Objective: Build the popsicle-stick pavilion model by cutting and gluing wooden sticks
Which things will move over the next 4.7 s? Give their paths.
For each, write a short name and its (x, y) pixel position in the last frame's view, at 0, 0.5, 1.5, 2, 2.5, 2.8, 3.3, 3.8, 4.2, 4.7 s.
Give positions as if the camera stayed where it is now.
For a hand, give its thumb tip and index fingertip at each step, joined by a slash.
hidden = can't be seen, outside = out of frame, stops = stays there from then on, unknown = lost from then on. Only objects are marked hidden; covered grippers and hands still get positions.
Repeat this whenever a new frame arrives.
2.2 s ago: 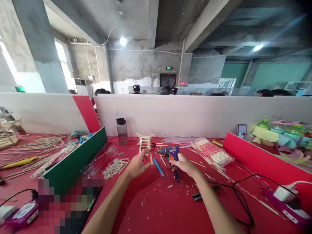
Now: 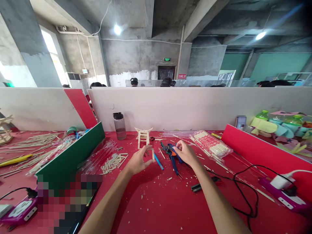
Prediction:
short wooden stick piece: (153, 155) (156, 157) (159, 156) (151, 151) (147, 163) stops
short wooden stick piece: hidden hidden hidden hidden hidden hidden (135, 162) (153, 157) (156, 159) (158, 158)
left hand: (154, 161)/(153, 147) (158, 163)/(156, 149) (159, 165)/(157, 150) (150, 158)/(150, 146) (145, 168)/(148, 154) (143, 165)/(146, 152) (134, 166)/(138, 153) (153, 163)/(154, 147) (156, 165)/(156, 148) (159, 167)/(160, 151)
right hand: (174, 147)/(177, 148) (160, 158)/(156, 159) (159, 156)/(158, 157) (163, 150)/(161, 151) (164, 149)/(161, 151) (165, 148)/(162, 150) (167, 149)/(165, 148) (158, 156)/(155, 157) (157, 157)/(156, 158) (160, 157)/(157, 157)

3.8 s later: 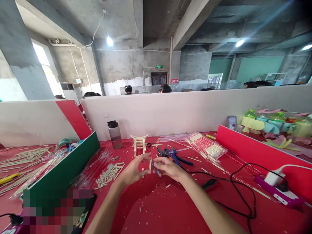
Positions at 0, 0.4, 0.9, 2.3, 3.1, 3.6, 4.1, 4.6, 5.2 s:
blue hot glue gun: (172, 154) (172, 154) (172, 154) (172, 154) (172, 154) (172, 154) (172, 154) (168, 146) (162, 152)
short wooden stick piece: (150, 165) (153, 167) (155, 166) (150, 158) (149, 156) (146, 154) (141, 153) (138, 151) (136, 150)
left hand: (150, 171)/(150, 154) (153, 173)/(153, 156) (156, 175)/(156, 158) (152, 161)/(152, 159) (150, 158)/(150, 159) (147, 155)/(147, 157) (142, 154)/(142, 155) (138, 152)/(137, 152) (137, 152)/(135, 152)
right hand: (155, 164)/(152, 165) (154, 165)/(153, 166) (157, 164)/(154, 165) (154, 159)/(153, 157) (152, 160)/(152, 160) (161, 152)/(162, 153) (172, 159)/(177, 163) (167, 153)/(167, 151) (160, 153)/(158, 159)

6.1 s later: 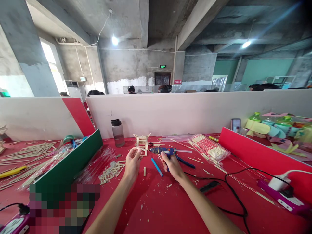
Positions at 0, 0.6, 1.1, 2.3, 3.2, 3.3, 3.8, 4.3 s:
short wooden stick piece: (139, 149) (139, 148) (138, 148) (147, 154) stops
left hand: (141, 150)/(140, 151) (141, 150)/(140, 150) (141, 150)/(140, 150) (147, 159)/(149, 158) stops
right hand: (162, 153)/(163, 163) (162, 152)/(164, 163) (161, 153)/(164, 163) (164, 155)/(168, 162) stops

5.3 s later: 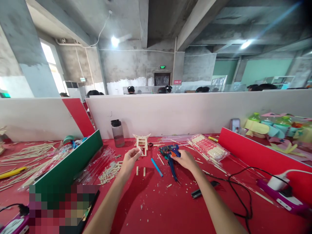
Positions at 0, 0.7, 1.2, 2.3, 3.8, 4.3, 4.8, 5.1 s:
short wooden stick piece: (139, 150) (140, 151) (137, 144) (143, 148) (142, 149) stops
left hand: (142, 152)/(141, 152) (142, 152)/(141, 153) (139, 144)/(136, 147) (142, 148)/(144, 149) (142, 148)/(144, 150) (143, 149)/(144, 149) (143, 150)/(143, 148) (138, 150)/(141, 144)
right hand: (173, 156)/(176, 158) (175, 155)/(178, 153) (159, 144)/(160, 145) (147, 144)/(148, 143) (148, 144)/(148, 143) (148, 144)/(148, 143) (147, 144)/(147, 143) (142, 144)/(142, 143)

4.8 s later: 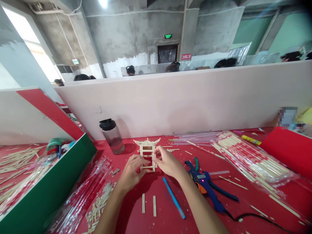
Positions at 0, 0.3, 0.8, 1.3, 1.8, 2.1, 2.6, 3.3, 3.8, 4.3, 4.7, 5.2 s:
left hand: (150, 169)/(150, 165) (142, 170)/(145, 160) (141, 168)/(145, 159) (140, 169)/(145, 159) (141, 171)/(143, 158) (141, 170)/(143, 158) (139, 164)/(142, 162) (151, 168)/(153, 168) (150, 168)/(154, 168) (150, 168)/(153, 168) (150, 167)/(153, 169) (145, 169)/(148, 159)
right hand: (155, 157)/(155, 154) (147, 164)/(147, 161) (145, 168)/(145, 171) (146, 168)/(145, 171) (146, 168)/(146, 169) (146, 169)/(145, 170) (158, 158)/(158, 157) (155, 159)/(157, 157) stops

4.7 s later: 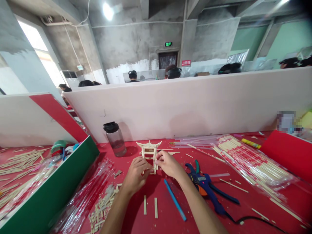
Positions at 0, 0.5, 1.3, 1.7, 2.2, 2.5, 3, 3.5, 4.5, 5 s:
short wooden stick piece: (156, 208) (156, 208) (156, 208) (156, 208) (156, 208) (156, 208) (156, 208) (153, 206) (155, 220) (155, 220)
short wooden stick piece: (145, 205) (145, 205) (145, 205) (145, 205) (145, 205) (145, 205) (145, 205) (144, 205) (149, 200) (148, 202)
left hand: (152, 169)/(155, 170) (147, 171)/(150, 161) (140, 165)/(140, 158) (136, 163)/(130, 168) (139, 167)/(141, 163) (137, 167)/(141, 162) (132, 161)/(132, 163) (140, 199)/(136, 201) (151, 205)/(156, 201) (154, 208)/(154, 200)
right hand: (156, 162)/(157, 160) (156, 161)/(157, 159) (154, 157)/(156, 155) (149, 162)/(147, 158) (141, 163)/(139, 161) (139, 165)/(137, 162) (158, 181)/(153, 180) (156, 214)/(151, 206) (156, 201)/(156, 196) (157, 208)/(158, 199)

